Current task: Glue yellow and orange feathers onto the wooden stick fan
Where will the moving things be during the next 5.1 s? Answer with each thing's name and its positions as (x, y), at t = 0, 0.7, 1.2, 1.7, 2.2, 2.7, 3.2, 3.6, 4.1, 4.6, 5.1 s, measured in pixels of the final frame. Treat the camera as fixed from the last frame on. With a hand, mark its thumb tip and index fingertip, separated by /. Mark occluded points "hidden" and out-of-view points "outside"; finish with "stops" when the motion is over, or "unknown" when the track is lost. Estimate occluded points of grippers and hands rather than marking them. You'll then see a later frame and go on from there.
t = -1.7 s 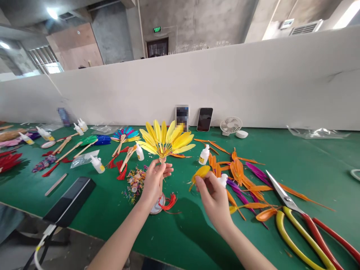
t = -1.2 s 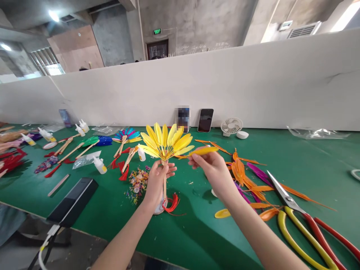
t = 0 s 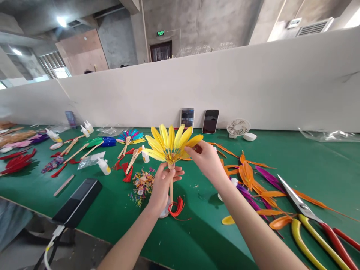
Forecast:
yellow feather fan with wooden handle and red tassel: (171, 153) (172, 153) (172, 153) (172, 155) (168, 160) (167, 162) stops
single yellow feather: (192, 143) (194, 140) (194, 140) (195, 143) (190, 148) (190, 149) stops
left hand: (178, 166)/(175, 165) (179, 167)/(176, 166) (179, 167)/(175, 166) (179, 167)/(176, 169) (175, 165)/(175, 175) (176, 165)/(173, 179) stops
right hand: (185, 146)/(191, 151) (188, 146)/(197, 136) (190, 143)/(196, 134) (190, 145)/(192, 145) (186, 148)/(190, 152) (186, 149)/(189, 153) (184, 149)/(189, 154) (183, 150)/(186, 154) (184, 149)/(186, 154) (183, 151)/(184, 153) (182, 152)/(183, 153)

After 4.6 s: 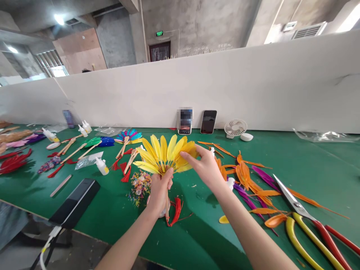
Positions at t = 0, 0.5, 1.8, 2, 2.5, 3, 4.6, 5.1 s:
yellow feather fan with wooden handle and red tassel: (164, 164) (164, 163) (164, 163) (163, 163) (161, 162) (159, 163) (179, 147) (170, 152)
single yellow feather: (186, 150) (185, 150) (186, 149) (181, 148) (178, 148) (176, 149) hidden hidden
left hand: (173, 167)/(171, 179) (174, 167)/(170, 179) (173, 168)/(170, 181) (173, 167)/(169, 179) (169, 165)/(167, 176) (168, 165)/(165, 176) (166, 161)/(161, 158) (177, 158)/(180, 160)
right hand: (181, 152)/(182, 154) (180, 153)/(182, 154) (179, 153)/(181, 154) (187, 149)/(191, 141) (184, 170)/(183, 176) (166, 192)/(167, 193) (177, 174)/(178, 178) (171, 181)/(172, 184)

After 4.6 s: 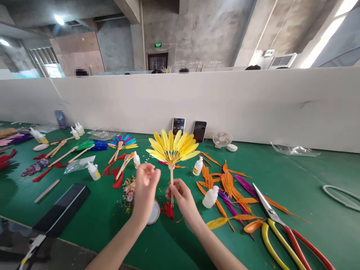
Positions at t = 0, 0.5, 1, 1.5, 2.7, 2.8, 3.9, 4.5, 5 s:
yellow feather fan with wooden handle and red tassel: (172, 157) (163, 161) (159, 163) (165, 168) (164, 167) stops
left hand: (159, 170)/(155, 166) (170, 167)/(172, 169) (165, 168)/(168, 172) (171, 174)/(168, 181) (169, 173)/(172, 180) stops
right hand: (169, 182)/(170, 186) (163, 189)/(164, 192) (173, 182)/(173, 183) (172, 176)/(169, 170) (186, 151)/(189, 155) (186, 152)/(188, 155) (178, 156)/(183, 158) (178, 156)/(183, 158) (184, 152)/(186, 149)

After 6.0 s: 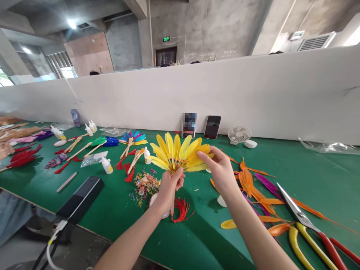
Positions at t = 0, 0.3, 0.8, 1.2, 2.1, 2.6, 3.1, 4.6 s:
single yellow feather: (199, 152) (200, 152) (201, 152) (203, 152) (202, 151) (203, 151) (205, 153) (191, 151)
left hand: (184, 165)/(183, 178) (184, 166)/(185, 178) (185, 167)/(184, 179) (187, 167)/(185, 178) (187, 167)/(186, 178) (189, 168)/(186, 178) (190, 169)/(187, 181) (180, 163)/(180, 172)
right hand: (197, 151)/(199, 153) (198, 151)/(203, 157) (198, 151)/(203, 156) (197, 153)/(201, 157) (198, 150)/(203, 158) (197, 152)/(204, 160) (198, 154)/(203, 157) (201, 156)/(205, 152)

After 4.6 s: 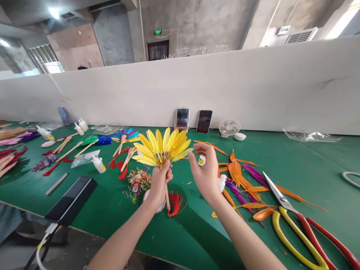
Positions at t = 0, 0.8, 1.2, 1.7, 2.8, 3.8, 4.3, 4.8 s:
yellow feather fan with wooden handle and red tassel: (161, 156) (169, 159) stops
single yellow feather: (181, 147) (192, 149) (192, 148) (187, 146) (188, 150) stops
left hand: (171, 159)/(171, 169) (175, 160)/(178, 174) (179, 163)/(177, 174) (178, 163)/(171, 178) (178, 164)/(170, 179) (179, 163)/(176, 174) (177, 161)/(177, 173) (175, 162)/(176, 175)
right hand: (191, 151)/(195, 147) (185, 149)/(184, 148) (183, 148)/(183, 150) (192, 144)/(195, 137) (185, 149)/(187, 154) (186, 149)/(187, 154) (189, 146)/(192, 137) (187, 149)/(186, 150)

